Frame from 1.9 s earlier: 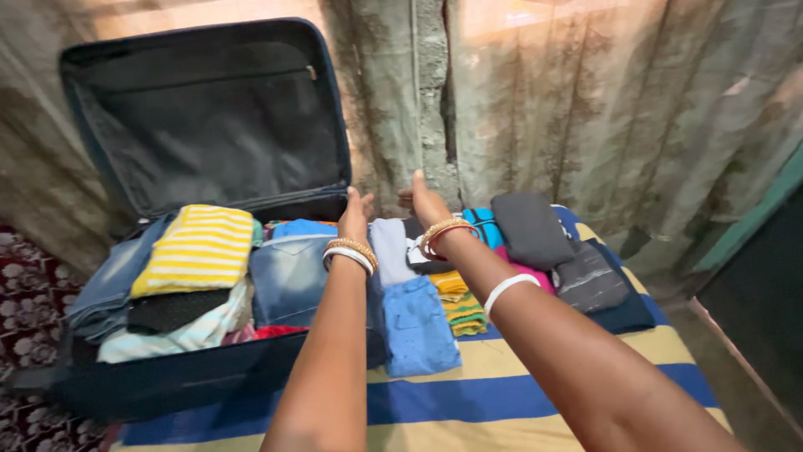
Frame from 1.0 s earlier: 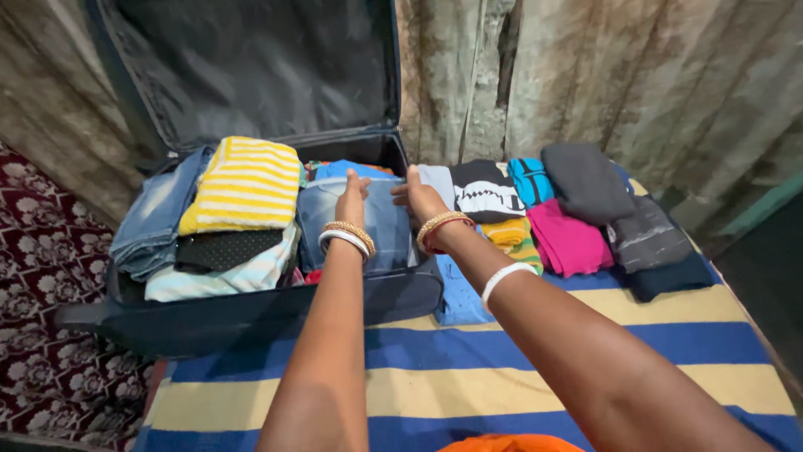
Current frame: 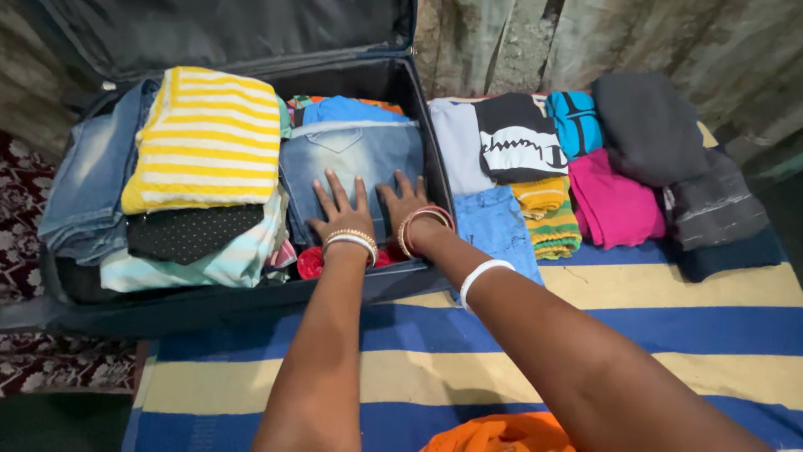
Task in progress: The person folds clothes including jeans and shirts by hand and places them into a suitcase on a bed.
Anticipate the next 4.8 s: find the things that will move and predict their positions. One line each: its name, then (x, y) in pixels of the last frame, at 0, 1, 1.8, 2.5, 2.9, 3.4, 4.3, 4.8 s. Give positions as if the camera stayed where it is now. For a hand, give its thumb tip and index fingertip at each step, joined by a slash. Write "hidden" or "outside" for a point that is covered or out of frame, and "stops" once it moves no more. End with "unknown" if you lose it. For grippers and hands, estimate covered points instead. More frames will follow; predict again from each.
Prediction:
ripped blue denim shorts: (353, 180) (350, 170) (352, 164) (558, 127) (710, 155) (748, 196) (654, 246) (623, 238)
left hand: (364, 220)/(358, 173) (370, 210)/(356, 163) (270, 96)/(305, 94) (520, 104)/(482, 120) (646, 171)/(595, 129) (627, 128)/(593, 166) (642, 175)/(604, 129) (582, 109)/(567, 84)
right hand: (389, 246)/(379, 184) (388, 186)/(383, 172) (394, 197)/(388, 164) (651, 47)/(583, 56) outside outside (753, 55)/(718, 76) (773, 120)/(751, 35)

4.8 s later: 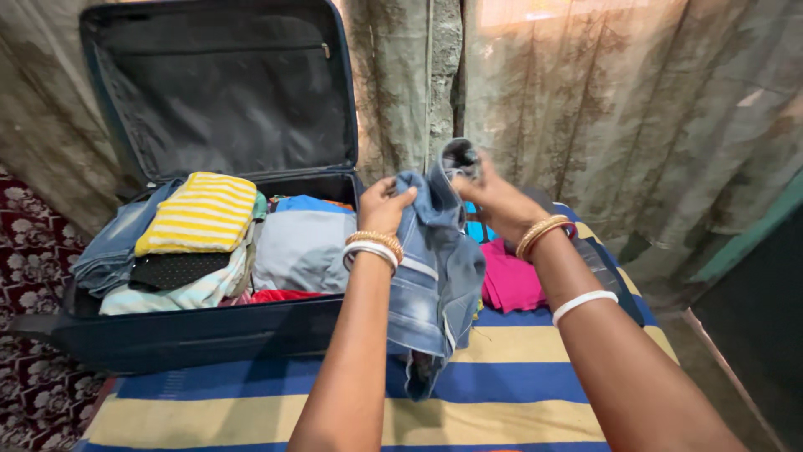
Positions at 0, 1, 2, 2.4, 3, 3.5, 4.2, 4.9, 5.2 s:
ripped blue denim shorts: (434, 264) (437, 249) (451, 248) (453, 240) (463, 248) (452, 239) (461, 225) (462, 217) (463, 216)
left hand: (415, 191)/(409, 179) (416, 186)/(386, 165) (419, 163)/(399, 168) (388, 171)/(355, 146) (446, 196)/(431, 172) (413, 197)/(413, 175) (438, 140)/(414, 107) (444, 142)/(431, 115) (423, 122)/(402, 102)
right hand: (455, 185)/(471, 152) (420, 186)/(430, 152) (452, 215)/(464, 184) (466, 195)/(460, 186) (436, 185)/(430, 157) (472, 189)/(460, 164) (474, 132)/(471, 84) (455, 188)/(452, 170) (464, 194)/(464, 194)

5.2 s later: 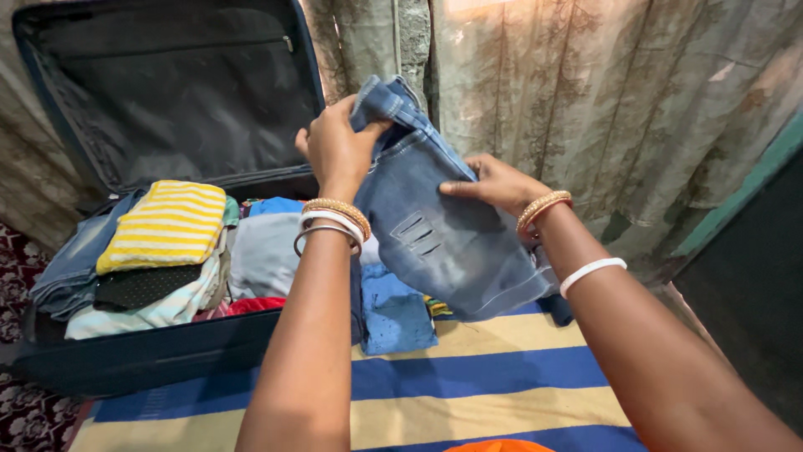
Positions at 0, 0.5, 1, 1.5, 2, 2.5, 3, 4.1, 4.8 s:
ripped blue denim shorts: (439, 213) (446, 222) (459, 216) (455, 212) (439, 220) (437, 217) (441, 228) (412, 196) (408, 170)
left hand: (390, 119)/(366, 100) (359, 190)/(389, 224) (395, 190)/(409, 201) (395, 189)/(373, 186) (398, 148)/(403, 145) (398, 145)/(386, 136) (401, 130)/(377, 140) (363, 136)/(372, 146) (375, 133)/(364, 123)
right hand: (438, 192)/(438, 191) (450, 140)/(440, 141) (460, 138)/(451, 141) (451, 155)/(445, 141) (423, 176)/(423, 138) (443, 139)/(446, 113) (406, 173)/(399, 132) (454, 204)/(438, 186) (436, 223)/(448, 183)

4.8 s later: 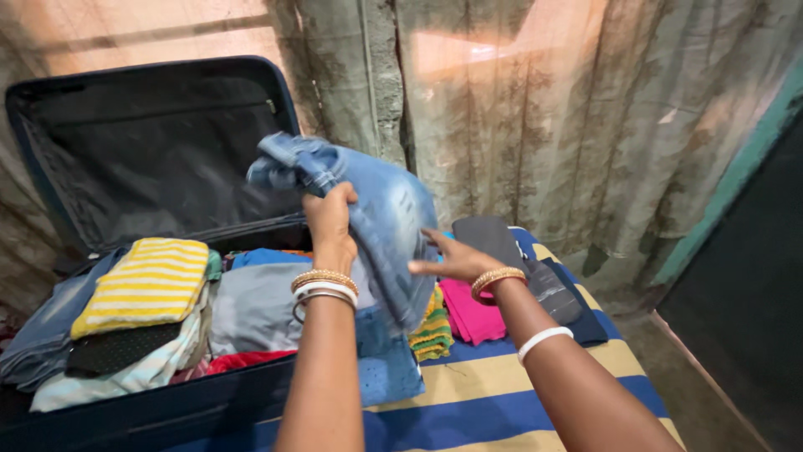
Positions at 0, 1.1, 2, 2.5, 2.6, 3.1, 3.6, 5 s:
ripped blue denim shorts: (383, 220) (401, 249) (403, 239) (427, 274) (422, 284) (415, 276) (421, 267) (389, 234)
left hand: (349, 188)/(339, 179) (358, 210)/(355, 194) (353, 186)/(353, 176) (376, 234)/(379, 233) (372, 230)/(373, 237) (381, 253)/(361, 201) (401, 235)/(391, 211) (362, 213)/(383, 202)
right hand: (412, 269)/(423, 230) (443, 190)/(432, 162) (440, 241)/(427, 222) (451, 211)/(444, 216) (453, 209)/(448, 222) (446, 252)/(445, 190) (433, 254)/(428, 209) (380, 266)/(399, 191)

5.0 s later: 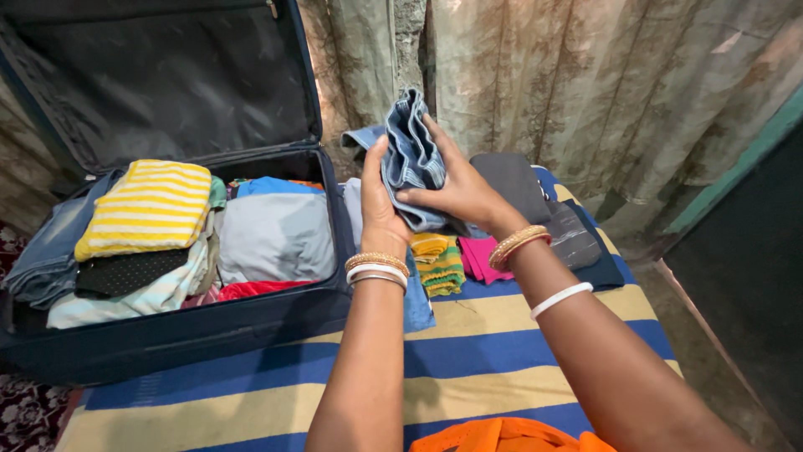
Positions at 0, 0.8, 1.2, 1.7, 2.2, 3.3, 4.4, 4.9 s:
ripped blue denim shorts: (412, 163) (408, 190) (411, 165) (432, 148) (455, 150) (415, 194) (448, 184) (453, 265)
left hand: (382, 137)/(406, 126) (383, 157)/(393, 157) (385, 161)/(390, 148) (411, 186)/(455, 147) (440, 166)/(437, 137) (371, 171)/(383, 159) (414, 180)/(400, 161) (429, 263)/(405, 256)
right hand: (401, 199)/(426, 114) (415, 203)/(394, 180) (416, 156)/(415, 131) (512, 108)/(432, 142) (452, 157)/(457, 133) (478, 144)/(452, 159) (485, 178)/(494, 157) (488, 256)/(492, 241)

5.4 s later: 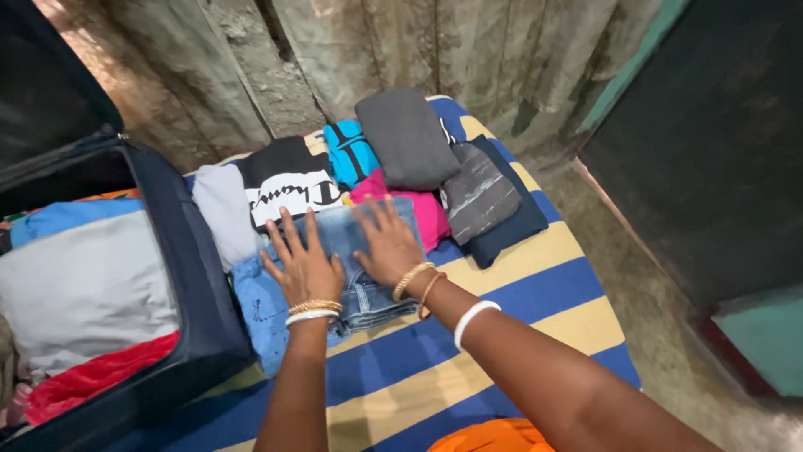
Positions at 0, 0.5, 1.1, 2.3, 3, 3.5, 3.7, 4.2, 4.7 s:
left hand: (336, 258)/(308, 211) (327, 275)/(299, 246) (338, 271)/(303, 246) (337, 280)/(296, 244) (191, 210)/(214, 207) (92, 260)/(123, 256) (82, 274)/(109, 269) (113, 302)/(68, 289) (114, 314)/(38, 319)
right hand: (357, 256)/(357, 207) (324, 275)/(310, 246) (328, 265)/(314, 228) (370, 269)/(380, 222) (244, 224)/(262, 214) (95, 287)/(128, 267) (83, 298)/(121, 279) (99, 311)/(126, 281) (136, 319)/(148, 274)

